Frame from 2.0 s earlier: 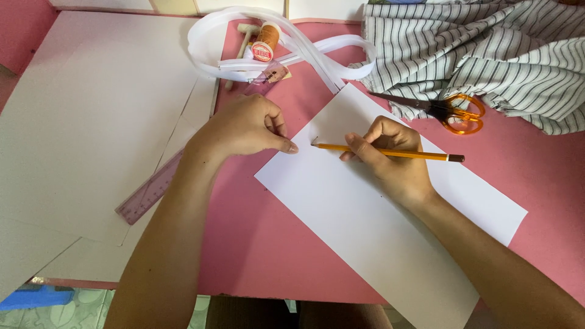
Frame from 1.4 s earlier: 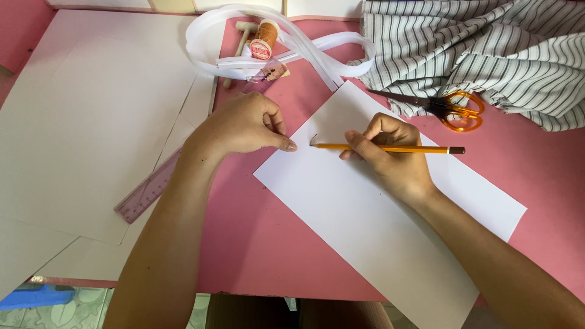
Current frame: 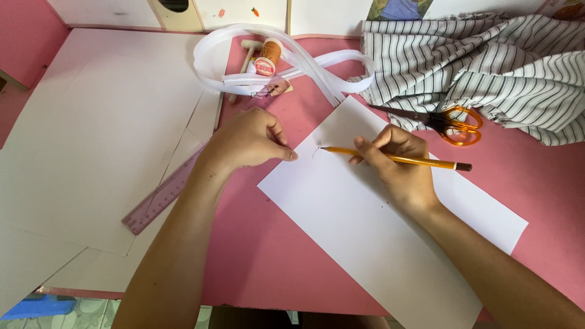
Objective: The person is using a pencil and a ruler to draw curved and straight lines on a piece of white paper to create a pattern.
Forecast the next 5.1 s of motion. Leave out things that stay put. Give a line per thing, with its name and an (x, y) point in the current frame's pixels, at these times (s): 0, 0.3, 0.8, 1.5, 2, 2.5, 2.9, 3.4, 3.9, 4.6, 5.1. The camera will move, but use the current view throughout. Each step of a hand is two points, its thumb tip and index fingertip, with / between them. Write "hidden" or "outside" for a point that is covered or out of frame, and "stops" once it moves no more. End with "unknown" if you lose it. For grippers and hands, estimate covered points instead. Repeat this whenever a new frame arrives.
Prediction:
right hand: (351, 140)/(364, 155) (349, 141)/(360, 155) (348, 142)/(359, 155) (346, 143)/(357, 157) (343, 146)/(355, 159) stops

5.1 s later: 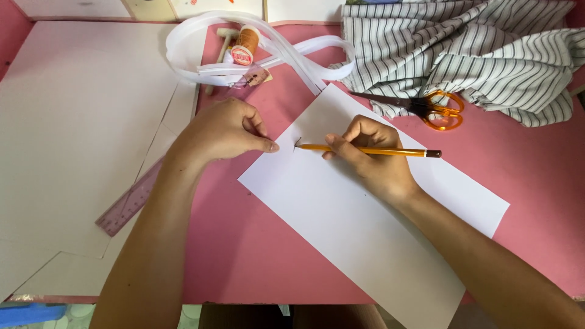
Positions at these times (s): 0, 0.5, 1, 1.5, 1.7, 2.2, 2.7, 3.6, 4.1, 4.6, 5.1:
orange pencil: (368, 150) (367, 151) (365, 154) (364, 157) (365, 158) (365, 160) (365, 161) (377, 153) (400, 131) (392, 127) (411, 133)
left hand: (270, 155)/(264, 143) (271, 154)/(265, 143) (271, 154)/(264, 143) (272, 155)/(265, 143) (271, 153)/(264, 143) (270, 154)/(264, 143) (270, 154)/(264, 142) (273, 153)/(266, 140) (282, 140)/(282, 146) (267, 165)/(274, 137) (272, 158)/(277, 125)
right hand: (323, 137)/(335, 148) (323, 140)/(337, 152) (320, 145)/(335, 157) (318, 149)/(333, 161) (318, 153)/(335, 165) (322, 153)/(340, 169) (324, 155)/(339, 174) (343, 146)/(351, 165) (392, 97)/(374, 124) (380, 120)/(388, 119) (392, 122)/(405, 127)

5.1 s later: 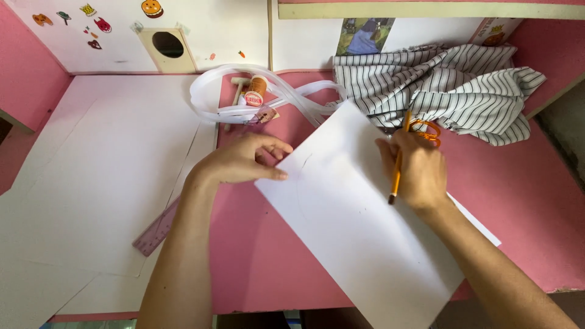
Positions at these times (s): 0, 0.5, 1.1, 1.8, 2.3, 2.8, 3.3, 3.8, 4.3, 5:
orange pencil: (399, 155) (422, 155) (370, 180) (362, 180) (376, 175) (372, 180) (375, 180) (390, 153) (378, 181) (376, 183)
white paper sheet with pencil curve: (373, 212) (356, 203) (338, 214) (341, 214) (341, 214) (341, 214) (341, 214) (363, 220) stops
left hand: (287, 180)/(288, 153) (277, 140)/(281, 114) (291, 143)/(297, 138) (292, 149)/(298, 136) (290, 151)/(296, 141) (289, 152)/(295, 143) (290, 152)/(295, 144) (286, 176)/(293, 167) stops
right hand: (383, 147)/(394, 151) (404, 149)/(415, 154) (344, 176)/(343, 172) (340, 171)/(339, 170) (356, 163)/(356, 162) (355, 167)/(355, 168) (359, 167)/(358, 167) (367, 149)/(366, 148) (356, 169)/(354, 169) (355, 170)/(353, 172)

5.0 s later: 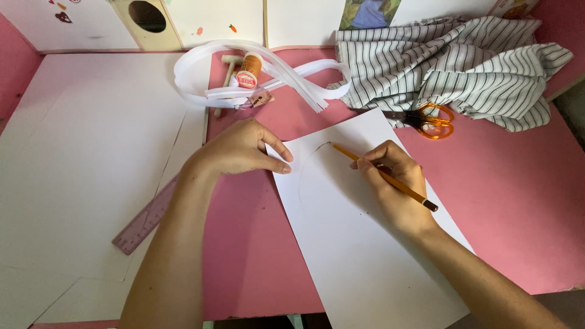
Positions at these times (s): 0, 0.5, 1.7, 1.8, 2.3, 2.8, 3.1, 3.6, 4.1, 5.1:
orange pencil: (384, 175) (378, 177) (377, 177) (374, 179) (376, 177) (371, 182) (370, 182) (367, 185) (364, 190) (364, 193)
right hand: (361, 161)/(359, 164) (356, 163)/(353, 167) (353, 165)/(349, 168) (351, 166)/(348, 171) (352, 166)/(348, 169) (347, 172)/(347, 174) (348, 174)/(348, 175) (344, 178)/(345, 180) (340, 182)/(342, 183) (338, 190)/(341, 191)

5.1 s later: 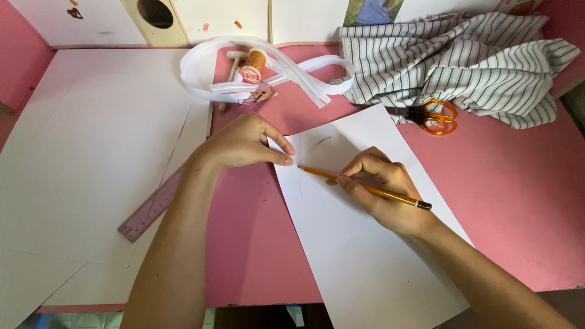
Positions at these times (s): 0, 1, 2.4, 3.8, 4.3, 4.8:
orange pencil: (365, 186) (378, 158) (367, 171) (364, 177) stops
white paper sheet with pencil curve: (368, 215) (353, 212) stops
left hand: (289, 164)/(296, 155) (302, 132)/(302, 119) (294, 136)/(293, 123) stops
right hand: (339, 183)/(341, 184) (352, 147)/(351, 147) (338, 163)/(339, 165) (335, 174)/(337, 175) stops

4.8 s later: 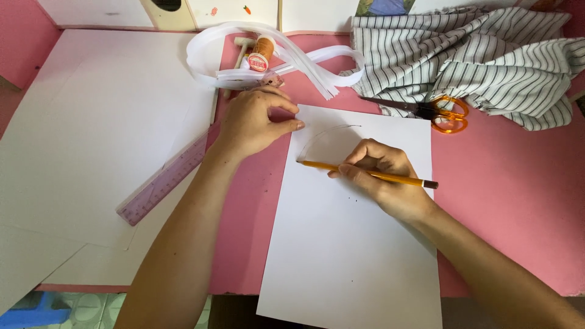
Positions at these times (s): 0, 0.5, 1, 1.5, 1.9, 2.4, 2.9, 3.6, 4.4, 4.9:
orange pencil: (367, 174) (366, 177) (365, 182) (364, 188) (363, 195) (376, 161) (372, 169) (391, 160) (403, 151) (378, 173)
white paper sheet with pencil curve: (354, 205) (354, 205) (354, 205) (354, 205) (354, 205) (354, 205) (352, 204) (346, 181) (359, 180) (363, 187)
left hand: (300, 124)/(298, 111) (298, 127)/(298, 112) (299, 124)/(298, 112) (300, 124)/(298, 112) (301, 124)/(299, 113) (302, 118)/(298, 103) (298, 118)/(307, 101) (310, 98)/(314, 82) (302, 131)/(312, 113) (311, 140)/(309, 113)
right hand: (341, 168)/(344, 171) (340, 173)/(343, 177) (338, 184)/(341, 188) (337, 191)/(341, 195) (334, 198)/(340, 203) (352, 149)/(351, 152) (344, 161)/(344, 161) (363, 148)/(363, 150) (381, 138)/(376, 141) (347, 166)/(352, 165)

